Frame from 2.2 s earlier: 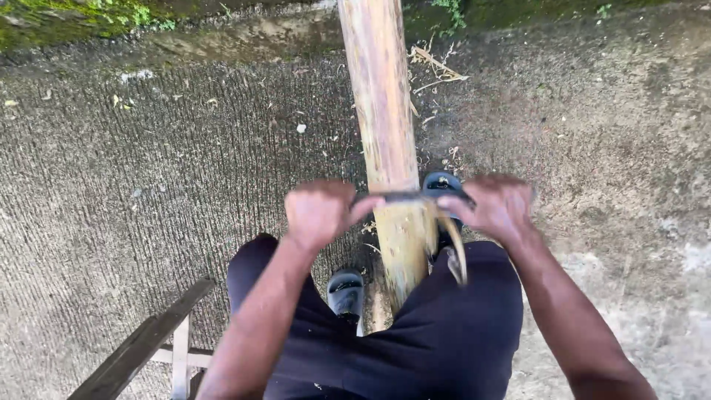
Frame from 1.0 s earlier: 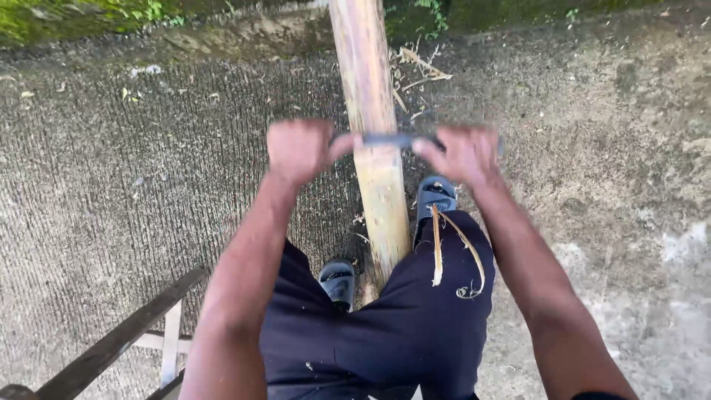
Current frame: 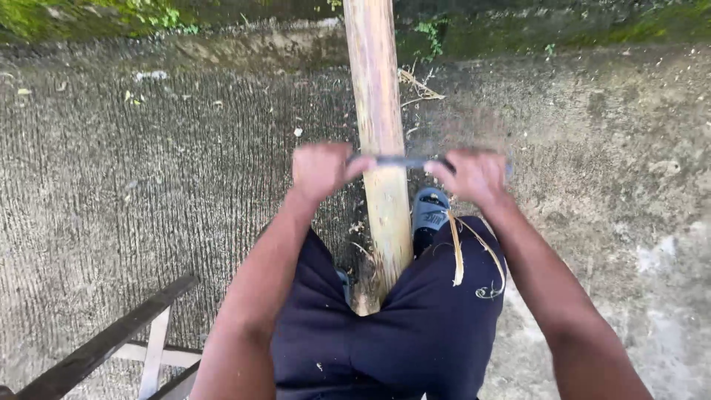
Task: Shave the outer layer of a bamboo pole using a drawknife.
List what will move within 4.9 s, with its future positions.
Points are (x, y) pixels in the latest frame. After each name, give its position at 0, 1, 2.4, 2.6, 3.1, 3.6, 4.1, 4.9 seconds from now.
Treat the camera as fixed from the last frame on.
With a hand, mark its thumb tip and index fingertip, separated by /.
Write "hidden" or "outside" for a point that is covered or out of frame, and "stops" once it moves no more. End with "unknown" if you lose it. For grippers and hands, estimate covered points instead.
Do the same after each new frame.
long steel knife with dark handle: (407, 162) (405, 130) (382, 22) (395, 103) (389, 42) outside (387, 112) (376, 12)
left hand: (376, 163)/(342, 161) (364, 132)/(337, 126) (311, 19)/(309, 22) (327, 90)/(327, 91) (314, 30)/(316, 32) outside (323, 85)/(323, 90) outside
right hand: (427, 162)/(458, 167) (431, 147)/(453, 145) (443, 21)/(446, 25) (448, 99)/(456, 103) (447, 40)/(451, 42) outside (420, 118)/(446, 122) (405, 25)/(435, 41)

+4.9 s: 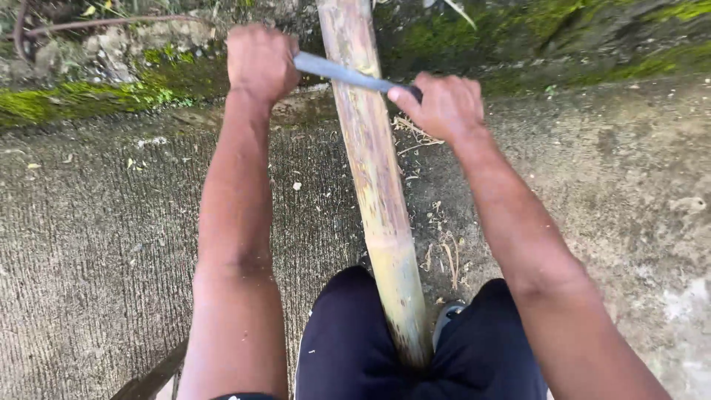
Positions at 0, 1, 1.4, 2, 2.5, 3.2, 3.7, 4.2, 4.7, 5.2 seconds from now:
long steel knife with dark handle: (361, 80) (370, 64) (358, 37) (376, 161) (358, 37) (372, 139) (360, 76) (383, 171) (360, 58) (380, 161)
left hand: (284, 56)/(285, 65) (289, 55)/(291, 55) (293, 32)/(283, 43) (312, 131)/(308, 136) (284, 3)/(280, 10) (310, 103)/(303, 110) (303, 31)/(294, 39) (332, 135)/(328, 140) (290, 27)/(283, 36) (330, 131)/(316, 141)
right hand: (391, 96)/(426, 104) (404, 78)/(440, 82) (394, 62)/(428, 72) (411, 177)/(440, 190) (390, 64)/(420, 81) (405, 158)/(432, 173) (395, 103)/(421, 117) (413, 193)/(434, 203) (397, 90)/(423, 109) (412, 183)/(433, 190)

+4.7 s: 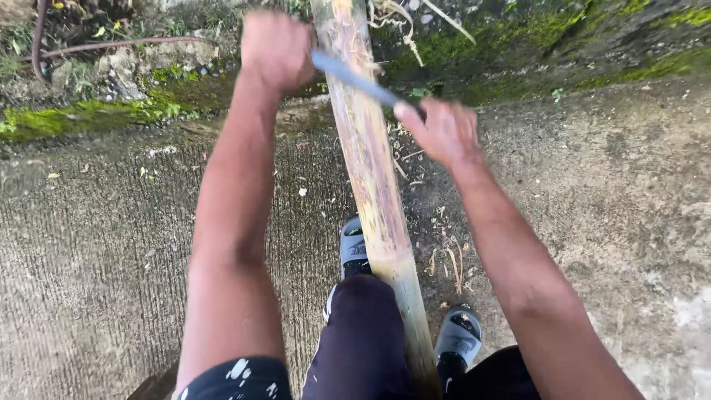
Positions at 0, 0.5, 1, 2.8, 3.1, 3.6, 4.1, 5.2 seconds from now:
long steel knife with dark handle: (364, 86) (385, 182) (375, 126) (358, 46) (377, 179) (376, 149) (339, 25) (375, 170)
left hand: (298, 58)/(291, 67) (336, 155)/(323, 164) (322, 95)/(308, 108) (296, 20)/(295, 21) (315, 159)/(312, 161) (310, 141)/(307, 147) (273, 38)/(272, 42) (316, 144)/(292, 112)
right hand: (400, 115)/(426, 130) (417, 202)/(438, 208) (411, 154)/(435, 167) (390, 71)/(416, 89) (414, 195)/(446, 202) (410, 154)/(455, 153) (376, 51)/(416, 45) (408, 191)/(449, 184)

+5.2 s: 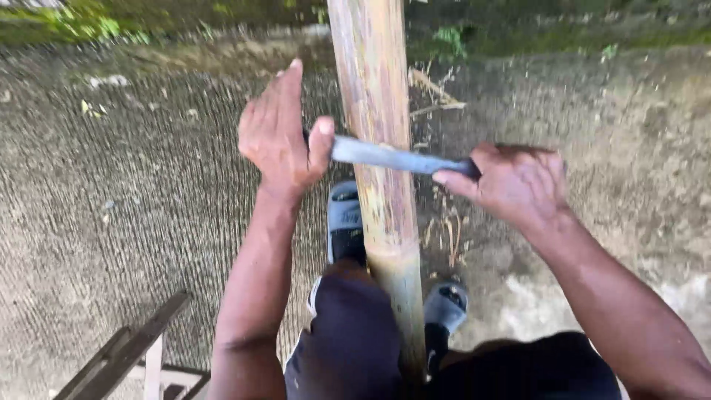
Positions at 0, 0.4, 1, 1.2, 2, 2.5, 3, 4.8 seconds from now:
long steel knife with dark handle: (402, 161) (395, 52) (397, 25) (427, 210) outside (420, 183) (411, 230) (390, 196)
left hand: (326, 123)/(292, 68) outside outside (381, 169)/(344, 108) unknown
right hand: (439, 189)/(489, 181) (439, 79)/(499, 85) (433, 66)/(488, 81) (455, 224)/(485, 232) (445, 23)/(495, 36) (442, 206)/(471, 218) (448, 248)/(478, 233) (412, 209)/(470, 199)

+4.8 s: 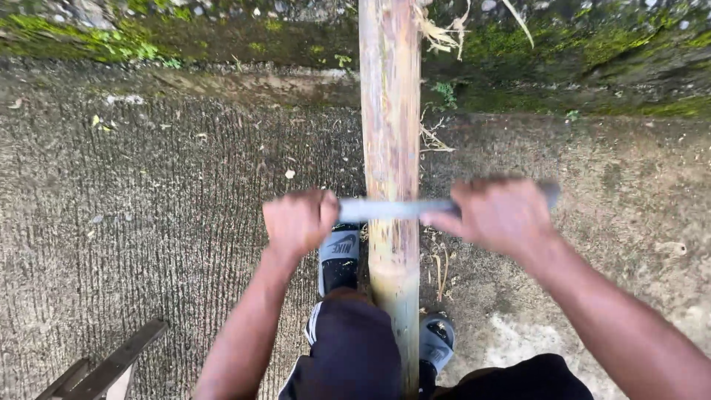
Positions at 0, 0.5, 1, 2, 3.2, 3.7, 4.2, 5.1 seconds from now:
long steel knife with dark handle: (405, 209) outside (402, 139) outside hidden (426, 149) (426, 169) (425, 202)
right hand: (429, 219)/(479, 214) (440, 56)/(487, 36) (426, 150)/(484, 144) (442, 29)/(490, 10) unknown

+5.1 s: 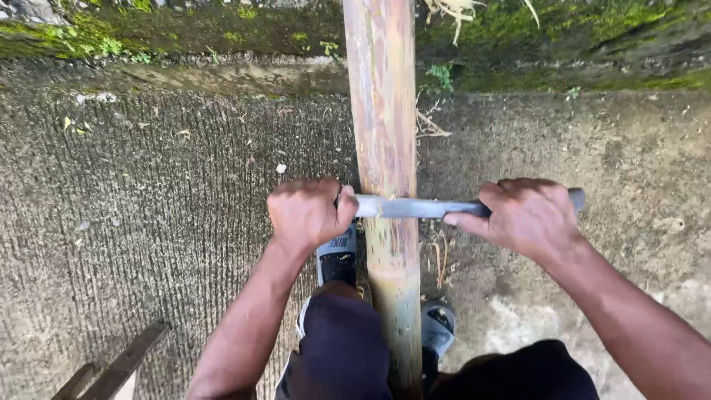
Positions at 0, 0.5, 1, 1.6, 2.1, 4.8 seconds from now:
long steel knife with dark handle: (422, 208) (411, 53) (404, 114) outside (409, 47) hidden
left hand: (347, 190)/(327, 206) (320, 55)/(302, 82) (318, 82)/(303, 106) outside (324, 6)/(300, 36) unknown
right hand: (449, 227)/(500, 218) (445, 77)/(504, 64) (435, 128)/(490, 122) (450, 27)/(498, 3) (440, 70)/(497, 68) unknown

